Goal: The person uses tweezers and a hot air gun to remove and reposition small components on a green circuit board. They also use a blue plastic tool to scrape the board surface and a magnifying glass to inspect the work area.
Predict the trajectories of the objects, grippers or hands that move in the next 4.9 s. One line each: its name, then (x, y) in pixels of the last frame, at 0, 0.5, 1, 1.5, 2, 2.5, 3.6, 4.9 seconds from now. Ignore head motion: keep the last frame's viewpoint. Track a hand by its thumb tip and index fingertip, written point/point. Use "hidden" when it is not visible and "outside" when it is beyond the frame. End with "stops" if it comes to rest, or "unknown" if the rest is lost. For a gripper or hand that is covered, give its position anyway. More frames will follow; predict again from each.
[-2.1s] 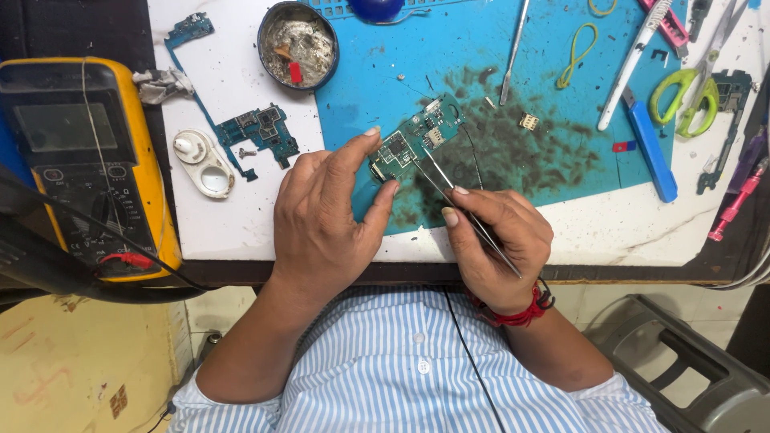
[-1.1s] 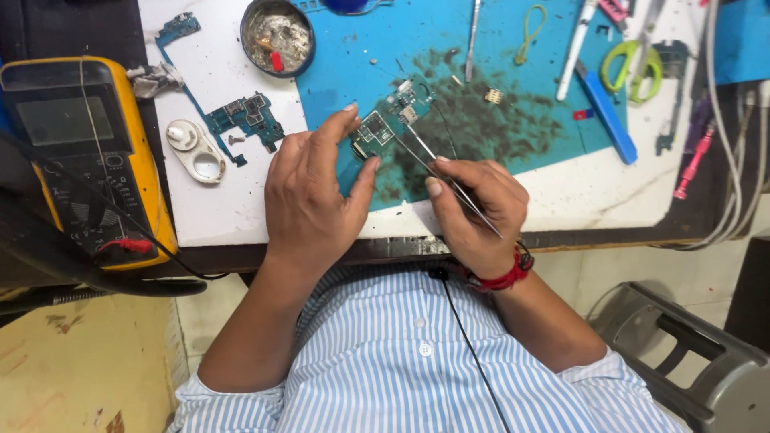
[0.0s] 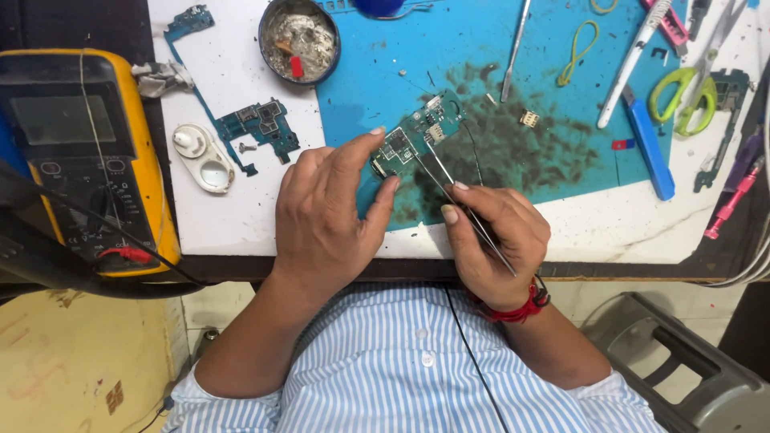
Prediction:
metal tweezers: (469, 213) (483, 203) (509, 186) (497, 186) (502, 183) (496, 185) (516, 166) (506, 158)
left hand: (394, 183)/(375, 129) (393, 179)/(373, 128) (376, 177)/(373, 127) (378, 176)/(372, 126) (376, 177)/(372, 126) (380, 177)/(374, 127) (404, 192)/(374, 159) (401, 189)/(379, 162)
right hand: (450, 206)/(457, 187) (464, 205)/(479, 180) (472, 179)/(479, 163) (462, 184)/(466, 170) (467, 182)/(473, 166) (460, 186)/(466, 167) (484, 166)/(492, 149) (477, 155)/(480, 147)

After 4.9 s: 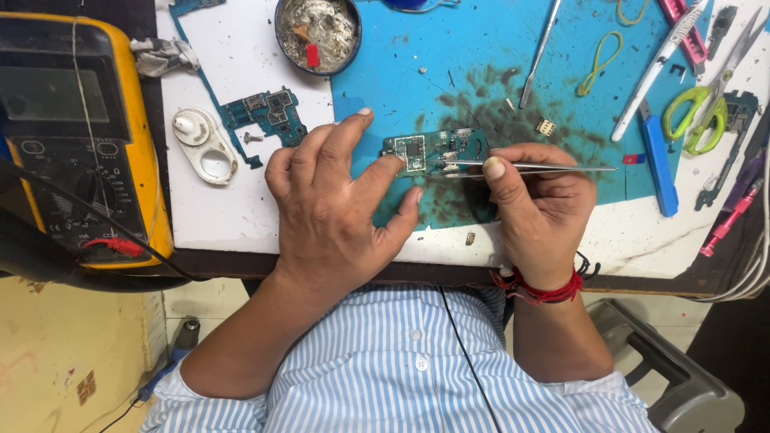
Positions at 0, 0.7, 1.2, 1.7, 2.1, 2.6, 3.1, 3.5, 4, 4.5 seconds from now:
small green circuit board: (434, 153) (435, 152) (434, 151) (434, 150) (426, 148) (413, 123) (404, 115) stops
metal tweezers: (525, 168) (524, 168) (524, 168) (523, 168) (524, 167) (532, 175) (503, 242) (570, 191) (564, 190) (544, 189)
white magnifying loupe: (205, 146) (205, 146) (205, 146) (205, 146) (205, 146) (205, 146) (205, 146) (205, 146) (230, 187) (324, 195)
left hand: (415, 195)/(393, 165) (416, 196)/(393, 164) (414, 195)/(392, 164) (413, 195)/(392, 163) (399, 185)/(399, 153) (421, 195)/(388, 146) (434, 252)/(416, 220) (221, 182)/(201, 141) (254, 209)/(206, 166) (344, 215)/(305, 178)
right hand: (495, 164)/(497, 155) (492, 166)/(497, 155) (489, 166)/(495, 154) (489, 168)/(493, 155) (497, 163)/(502, 149) (509, 170)/(513, 154) (481, 244)/(477, 228) (573, 184)/(555, 171) (554, 187)/(553, 166) (507, 178)/(538, 169)

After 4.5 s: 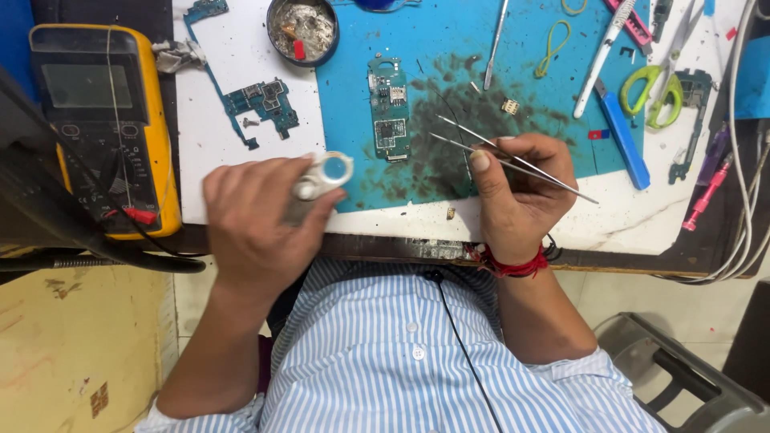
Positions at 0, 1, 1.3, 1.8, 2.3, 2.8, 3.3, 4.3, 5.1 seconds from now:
small green circuit board: (389, 108) (389, 108) (389, 108) (389, 108) (389, 108) (389, 108) (389, 108) (378, 146) (386, 143)
metal tweezers: (515, 162) (489, 169) (486, 169) (484, 167) (484, 169) (482, 172) (472, 152) (541, 116) (541, 116)
white magnifying loupe: (322, 176) (391, 144) (393, 143) (392, 145) (392, 145) (391, 145) (369, 133) (274, 149) (274, 149)
blue plastic scraper tool: (622, 136) (622, 136) (622, 136) (622, 136) (622, 136) (622, 136) (622, 136) (604, 111) (578, 178)
left hand: (340, 193)/(306, 161) (405, 159)/(386, 123) (406, 158)/(388, 123) (407, 160)/(385, 124) (406, 158)/(385, 124) (406, 157)/(384, 126) (389, 153)/(364, 117) (392, 166)/(385, 110) (396, 163)/(381, 110)
right hand: (482, 156)/(508, 145) (461, 158)/(469, 145) (457, 158)/(466, 142) (452, 158)/(463, 139) (455, 158)/(464, 140) (448, 161)/(458, 143) (439, 149)/(450, 124) (566, 161)/(627, 120) (559, 216)/(569, 182)

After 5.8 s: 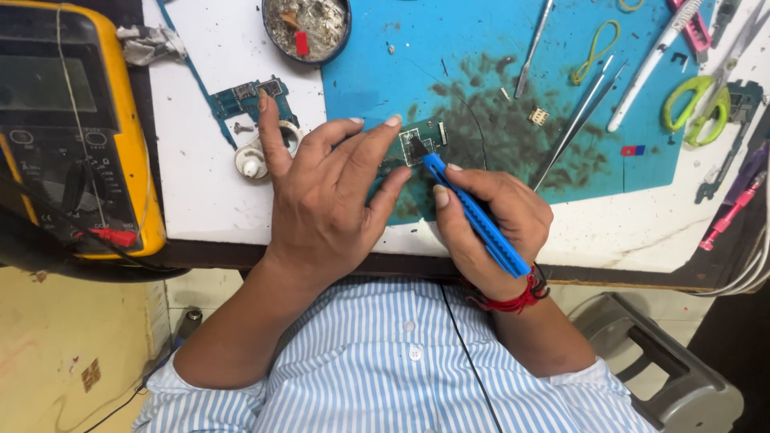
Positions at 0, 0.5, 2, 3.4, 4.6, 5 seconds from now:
small green circuit board: (399, 146) (399, 146) (398, 147) (402, 170) stops
blue plastic scraper tool: (473, 212) (468, 214) (444, 228) (483, 223) (403, 305) (402, 344)
black and yellow hot air gun: outside outside outside outside (389, 271) (303, 277)
left hand: (408, 172)/(393, 118) (406, 174)/(393, 119) (400, 173)/(393, 120) (246, 286)/(197, 278) outside outside/(233, 359)
right hand: (442, 189)/(453, 170) (436, 191)/(445, 172) (420, 200)/(432, 187) (460, 209)/(477, 188) (373, 319)/(370, 324) (353, 379)/(385, 369)

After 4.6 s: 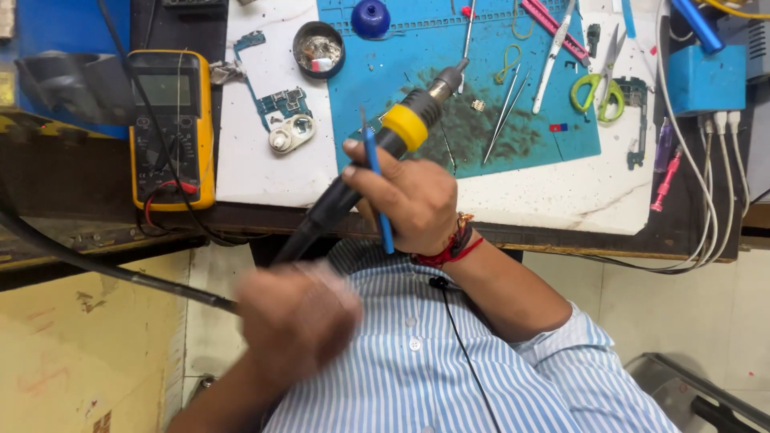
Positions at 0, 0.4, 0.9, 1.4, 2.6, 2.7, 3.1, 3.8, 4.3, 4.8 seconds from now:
blue plastic scraper tool: (378, 186) (375, 194) (459, 153) (450, 155) (431, 161) stops
black and yellow hot air gun: (367, 162) (314, 159) (267, 22) (249, 43) (257, 47) stops
left hand: (369, 313)/(352, 288) (284, 222)/(259, 159) outside outside/(265, 8) outside/(272, 3) outside/(273, 1) outside/(274, 2) outside/(269, 5) outside/(267, 8) outside/(266, 7)
right hand: (355, 190)/(348, 168) (338, 218)/(354, 175) (442, 146)/(449, 126) (431, 149)/(436, 137) (413, 154)/(419, 140) stops

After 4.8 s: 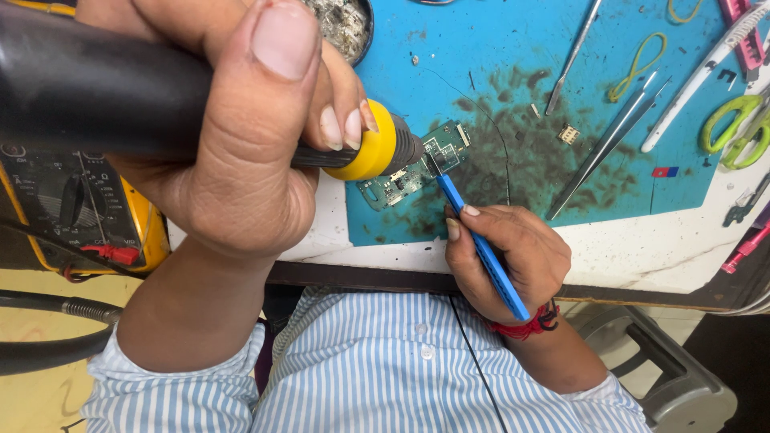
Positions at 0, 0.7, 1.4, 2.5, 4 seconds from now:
left hand: (206, 21)/(218, 44) (194, 24)/(217, 45) (194, 24)/(228, 49) (169, 27)/(232, 52) (99, 29)/(209, 54)

